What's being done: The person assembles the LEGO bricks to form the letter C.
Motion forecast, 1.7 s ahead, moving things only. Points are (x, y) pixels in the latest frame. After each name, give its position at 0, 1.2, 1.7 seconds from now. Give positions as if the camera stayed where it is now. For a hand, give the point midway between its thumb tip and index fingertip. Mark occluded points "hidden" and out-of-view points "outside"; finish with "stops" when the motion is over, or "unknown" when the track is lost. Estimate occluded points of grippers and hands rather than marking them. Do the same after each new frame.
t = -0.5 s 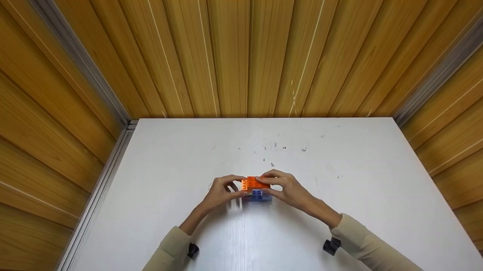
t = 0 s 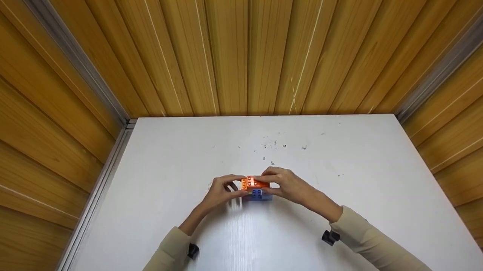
right hand: (262, 188) (277, 183) (294, 181)

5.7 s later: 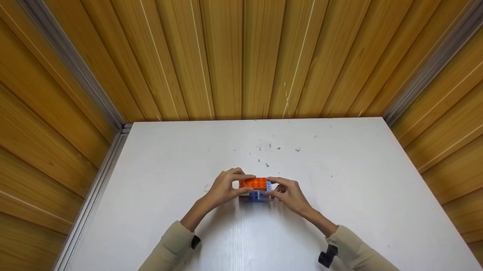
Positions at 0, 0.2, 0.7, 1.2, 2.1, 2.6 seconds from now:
multicolored LEGO assembly: (254, 189) (255, 190) (255, 190) (257, 197) stops
left hand: (259, 186) (259, 186) (250, 186) (251, 191) (251, 204) (251, 201)
right hand: (270, 189) (269, 189) (272, 189) (276, 190) (274, 200) (275, 200)

